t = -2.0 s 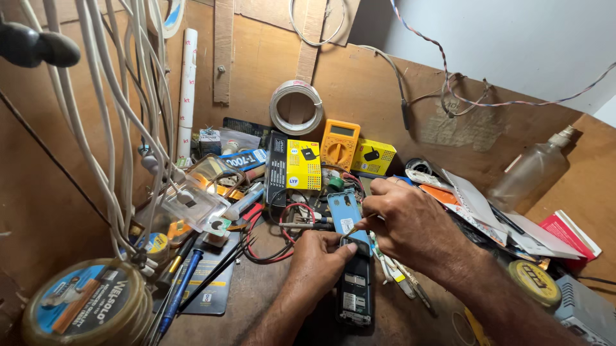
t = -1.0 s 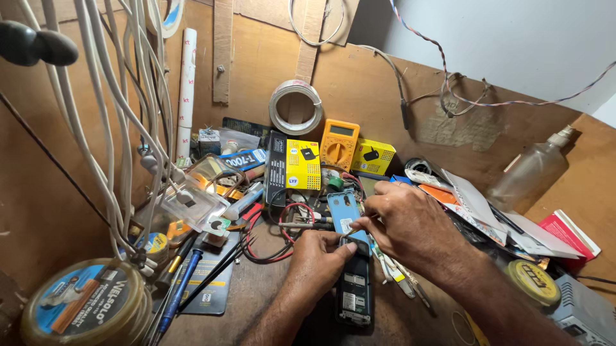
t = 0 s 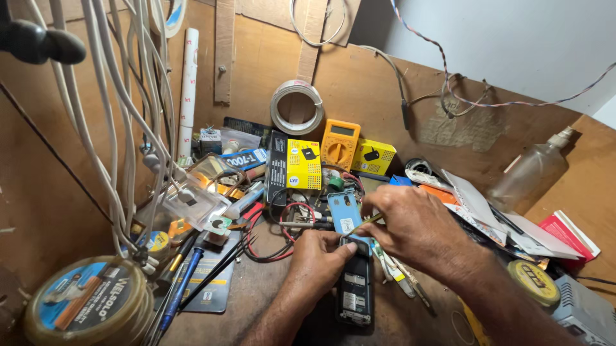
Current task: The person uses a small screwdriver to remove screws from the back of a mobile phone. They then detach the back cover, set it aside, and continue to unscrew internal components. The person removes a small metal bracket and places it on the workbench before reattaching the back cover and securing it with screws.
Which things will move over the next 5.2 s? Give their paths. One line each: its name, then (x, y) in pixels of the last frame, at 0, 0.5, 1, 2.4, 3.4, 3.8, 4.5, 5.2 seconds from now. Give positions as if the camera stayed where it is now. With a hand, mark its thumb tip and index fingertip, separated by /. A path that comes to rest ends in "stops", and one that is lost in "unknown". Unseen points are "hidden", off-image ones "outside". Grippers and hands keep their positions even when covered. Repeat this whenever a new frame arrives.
black mobile phone: (355, 283) (355, 283) (355, 283) (344, 285) (358, 266) stops
small brass screwdriver with black cap: (364, 224) (362, 225) (362, 224) (392, 235) (468, 252) (452, 256) (463, 253) (465, 260)
left hand: (354, 247)/(355, 248) (354, 248)/(356, 249) (354, 247)/(356, 249) (360, 237)/(363, 239) (355, 232)/(359, 236) stops
right hand: (362, 232)/(366, 213) (358, 234)/(358, 216) (360, 233)/(359, 220) (391, 234)/(392, 238) (444, 258)/(455, 262) (432, 264)/(444, 263) (446, 252)/(453, 254) (453, 270)/(457, 250)

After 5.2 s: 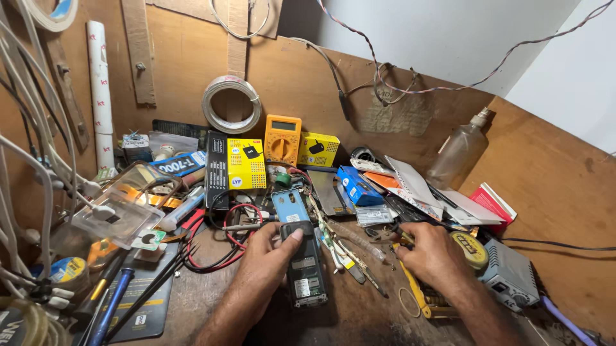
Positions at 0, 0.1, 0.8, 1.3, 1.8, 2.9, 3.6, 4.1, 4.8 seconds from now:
black mobile phone: (304, 263) (304, 263) (305, 264) (304, 264) (304, 264) (313, 264) (320, 269) (316, 270) (321, 269)
small brass screwdriver with black cap: (406, 238) (403, 237) (388, 241) (394, 242) (395, 240) (386, 230) (329, 218) (320, 222) (341, 209)
left hand: (299, 230)/(302, 231) (298, 232)/(300, 231) (301, 233)/(300, 236) (301, 232)/(300, 234) (300, 232)/(298, 233) (303, 234)/(296, 229) (304, 245)/(301, 234) stops
right hand: (397, 250)/(399, 229) (401, 251)/(400, 230) (398, 248)/(399, 248) (379, 249)/(381, 249) (382, 252)/(386, 248) (380, 240)/(389, 244) (309, 223)/(311, 227) (300, 226)/(303, 227) (324, 214)/(322, 209)

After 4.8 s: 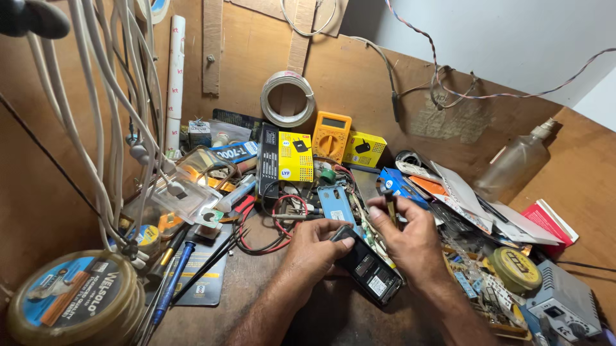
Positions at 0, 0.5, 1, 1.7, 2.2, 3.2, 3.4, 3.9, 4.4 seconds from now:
black mobile phone: (367, 266) (359, 255) (353, 254) (347, 250) (344, 249) (352, 258) stops
small brass screwdriver with black cap: (392, 210) (387, 211) (375, 212) (367, 216) (362, 219) (350, 208) (349, 207) (353, 202) (348, 202)
left hand: (351, 241)/(353, 231) (342, 235)/(344, 222) (339, 234)/(345, 223) (339, 235)/(346, 222) (339, 236)/(346, 223) (337, 236)/(342, 224) (336, 237)/(341, 226) stops
right hand: (375, 214)/(372, 209) (381, 213)/(385, 196) (362, 217)/(389, 186) (355, 221)/(377, 192) (349, 223)/(371, 198) (344, 213)/(347, 195) (335, 210)/(351, 198) (340, 207)/(355, 187) (340, 208)/(358, 195)

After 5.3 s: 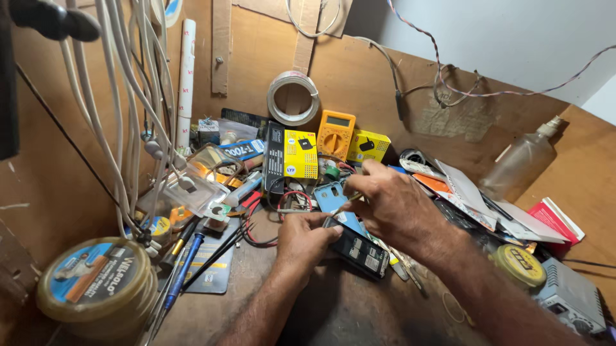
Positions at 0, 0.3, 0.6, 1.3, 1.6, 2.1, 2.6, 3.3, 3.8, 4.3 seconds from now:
black mobile phone: (357, 249) (358, 248) (356, 248) (357, 248) (355, 246) (356, 241) (357, 244) (359, 241) (360, 222) (355, 221)
small brass screwdriver with black cap: (350, 202) (347, 206) (346, 207) (341, 209) (343, 204) (347, 200) (342, 208) (353, 203) (459, 182) (480, 212)
left hand: (340, 230)/(343, 223) (341, 230)/(344, 225) (338, 230)/(343, 223) (338, 230)/(340, 222) (338, 228)/(340, 218) (338, 224)/(336, 214) (341, 227)/(340, 215) (341, 226)/(337, 214) (340, 212)/(335, 199) (351, 219)/(360, 220)
right hand: (347, 210)/(354, 195) (349, 204)/(356, 201) (350, 210)/(356, 205) (341, 208)/(352, 203) (350, 208)/(350, 203) (343, 204)/(351, 199) (338, 206)/(363, 201) (357, 203)/(354, 200) (462, 183)/(464, 176) (471, 202)/(463, 214)

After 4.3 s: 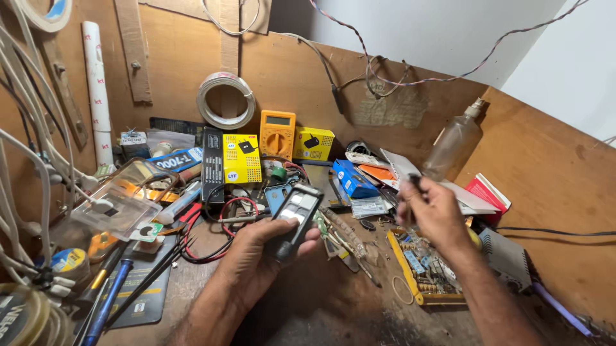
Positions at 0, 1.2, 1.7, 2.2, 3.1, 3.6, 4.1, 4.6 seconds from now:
black mobile phone: (294, 223) (290, 234) stops
small brass screwdriver with black cap: (413, 195) (378, 214) (391, 216) (387, 214) (389, 232) (419, 220) (422, 244) (425, 260)
yellow tray of small parts: (427, 266) (427, 266) (427, 266) (427, 266) (427, 266) (427, 266) (416, 265) (418, 279)
right hand: (404, 187)/(399, 199) (364, 222)/(369, 215) (382, 226)/(388, 222) (387, 229)/(395, 225) (380, 253)/(387, 245) (394, 230)/(421, 225) (386, 263)/(433, 244) (401, 286)/(443, 242)

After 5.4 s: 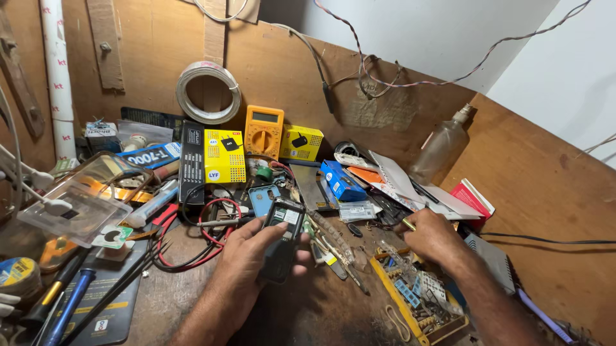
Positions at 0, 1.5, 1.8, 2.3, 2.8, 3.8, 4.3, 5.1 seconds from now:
black mobile phone: (281, 240) (279, 242) (279, 241) (281, 240) (280, 241) (291, 263) (295, 246) (287, 248)
small brass screwdriver with black cap: (408, 223) (394, 225) (400, 224) (387, 227) (385, 221) (327, 202) (312, 208) (309, 214)
left hand: (281, 225)/(292, 224) (281, 227)/(292, 226) (280, 226)/(290, 225) (280, 227)/(289, 224) (275, 225)/(289, 226) (275, 221)/(272, 215) (283, 237)/(287, 225) (282, 236)/(287, 229)
right hand: (412, 244)/(400, 236) (379, 241)/(375, 241) (378, 238)/(382, 239) (374, 247)/(379, 242) (376, 226)/(381, 231) (302, 204)/(301, 209) (288, 210)/(289, 213) (285, 220)/(284, 222)

